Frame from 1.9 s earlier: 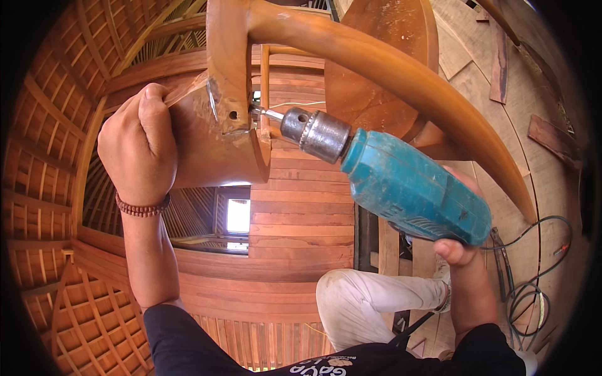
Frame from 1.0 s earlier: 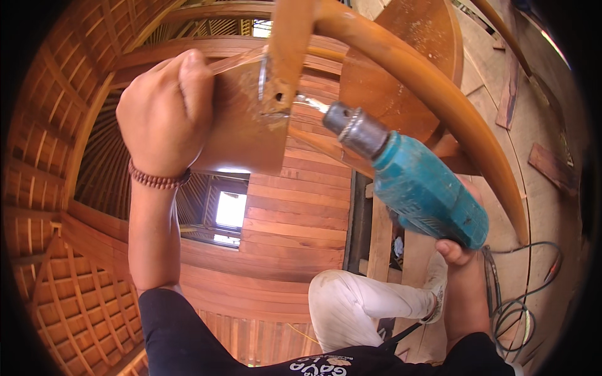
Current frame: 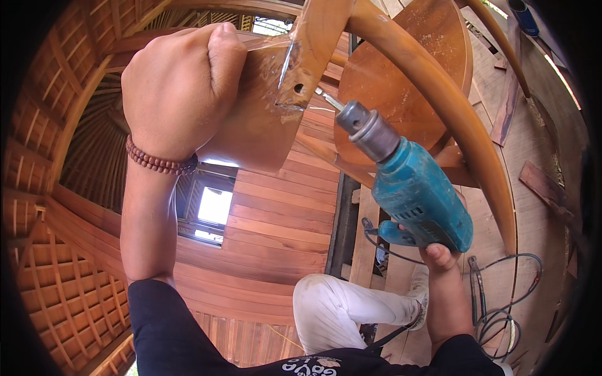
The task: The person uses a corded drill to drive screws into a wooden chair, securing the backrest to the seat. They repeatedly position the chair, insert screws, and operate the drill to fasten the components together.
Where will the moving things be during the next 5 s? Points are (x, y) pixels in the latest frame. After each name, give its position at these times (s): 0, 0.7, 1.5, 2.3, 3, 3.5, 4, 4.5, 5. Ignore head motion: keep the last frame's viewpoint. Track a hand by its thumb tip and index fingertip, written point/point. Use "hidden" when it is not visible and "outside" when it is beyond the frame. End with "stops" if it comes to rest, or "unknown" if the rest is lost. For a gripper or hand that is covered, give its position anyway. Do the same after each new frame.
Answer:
teal corded drill: (414, 188) (414, 181) (413, 173) (419, 181) (415, 179) (409, 174) (387, 188) (396, 183) (423, 175)
wooden chair: (348, 94) (344, 89) (345, 75) (370, 88) (378, 82) (378, 69) (369, 82) (366, 83) (362, 91)
left hand: (221, 27)/(215, 52) (228, 31)/(216, 58) (231, 24)/(221, 52) (230, 24)/(215, 54) (221, 22)/(214, 48) (216, 16)/(223, 38) (206, 22)/(218, 41) (213, 26)/(223, 42) (233, 29)/(220, 58)
right hand: (432, 249)/(433, 184) (431, 239)/(434, 174) (425, 229)/(439, 164) (435, 238)/(447, 173) (434, 238)/(446, 171) (445, 219)/(420, 170) (399, 243)/(417, 180) (421, 241)/(427, 174) (441, 231)/(447, 163)

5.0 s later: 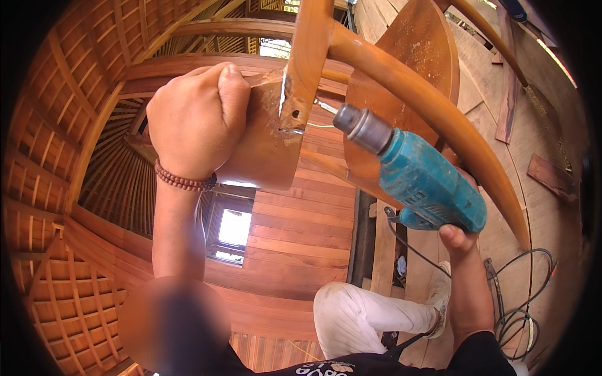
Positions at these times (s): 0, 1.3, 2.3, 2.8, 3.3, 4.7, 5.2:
teal corded drill: (423, 180) (425, 165) (492, 190) (577, 202) hidden (571, 258) (571, 258)
wooden chair: (353, 108) (358, 94) (357, 101) (377, 100) (398, 82) (427, 77) (419, 100)
left hand: (233, 65)/(226, 91) (238, 59)/(233, 82) (167, 102)/(174, 100) (174, 122)/(189, 132) (189, 147)/(198, 131) (248, 143)/(268, 122) (256, 134)/(266, 117)
right hand: (445, 232)/(447, 166) (441, 220)/(447, 156) (519, 233)/(509, 179) unknown

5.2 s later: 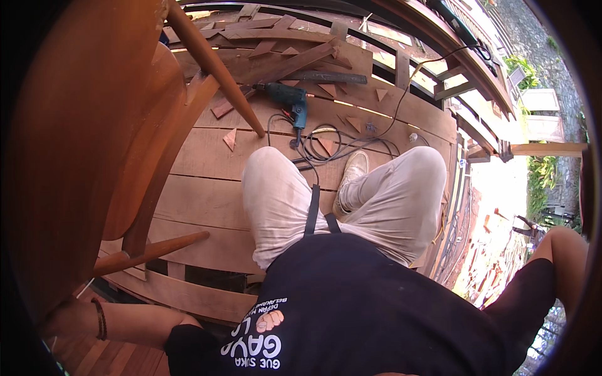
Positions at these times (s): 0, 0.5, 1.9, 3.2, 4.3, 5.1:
teal corded drill: (288, 98) (288, 98) (288, 98) (285, 96) (278, 92) (267, 90)
wooden chair: (118, 155) (99, 116) stops
small metal screw: hidden hidden (302, 151) hidden (218, 56) (201, 51)

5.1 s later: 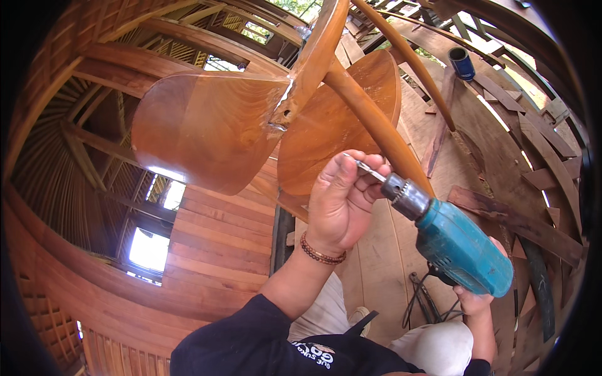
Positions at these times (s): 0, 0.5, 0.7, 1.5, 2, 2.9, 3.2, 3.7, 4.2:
teal corded drill: (456, 244) (455, 196) (450, 190) (459, 164) (466, 159) (453, 155) (459, 143) (461, 138) (491, 157)
small metal screw: (358, 164) (301, 113) (302, 114) (318, 109) (329, 110) hidden hidden hidden hidden
left hand: (338, 163)/(356, 153) (303, 131)/(311, 105) (305, 131)/(311, 105) (280, 147)/(271, 110) (277, 136)/(268, 108) (278, 137)/(269, 107) (278, 135)/(272, 107) (279, 135)/(277, 108) (294, 143)/(280, 116)
right hand: (453, 289)/(485, 244) (465, 263)/(501, 208) (469, 261)/(511, 190) (497, 257)/(538, 164) (501, 247)/(540, 166) (498, 228)/(529, 138) (503, 218)/(527, 124) (498, 200)/(522, 108) (515, 213)/(542, 141)

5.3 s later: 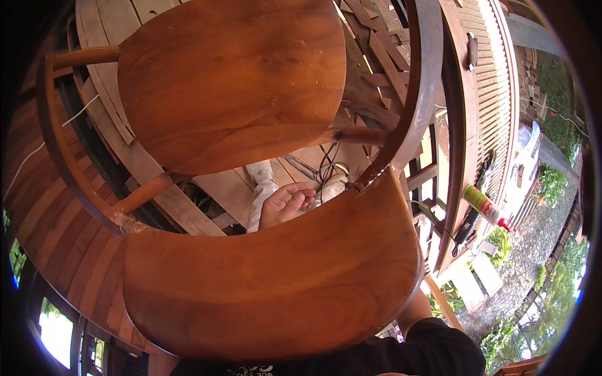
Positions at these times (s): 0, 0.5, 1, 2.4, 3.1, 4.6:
teal corded drill: hidden hidden hidden (350, 226) (341, 221) (331, 196)
wooden chair: (245, 160) (245, 160) (245, 160) (291, 100) (292, 109) (275, 124)
left hand: (301, 194)/(308, 186) (316, 172)/(339, 161) (325, 204)/(334, 197) (337, 278)/(329, 257) (341, 285)/(339, 261) (356, 324)/(312, 297)
right hand: (380, 225)/(388, 216) (369, 240)/(377, 229) (360, 242)/(367, 232) (362, 246)/(367, 241) (354, 241)/(362, 235) (342, 214)/(348, 205)

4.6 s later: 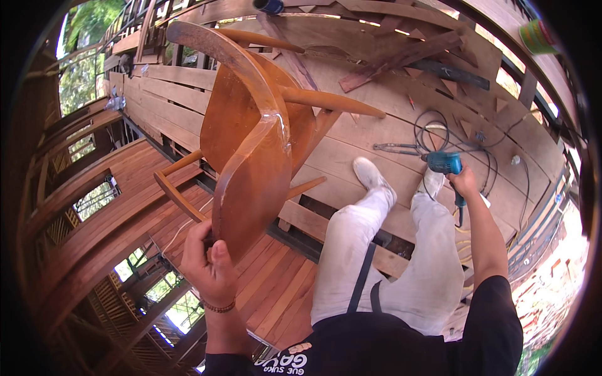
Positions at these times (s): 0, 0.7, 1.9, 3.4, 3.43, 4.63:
teal corded drill: (445, 164) hidden (462, 194) stops
wooden chair: (259, 141) (265, 154) (260, 160) (258, 154) stops
left hand: (219, 240)/(215, 223) (212, 245)/(196, 232) (208, 238)/(192, 224) stops
right hand: (450, 177)/(454, 164) (452, 133)/(452, 127) (292, 128)/(275, 102) (304, 152)/(287, 129) (303, 152)/(286, 130) (299, 162)/(285, 150)

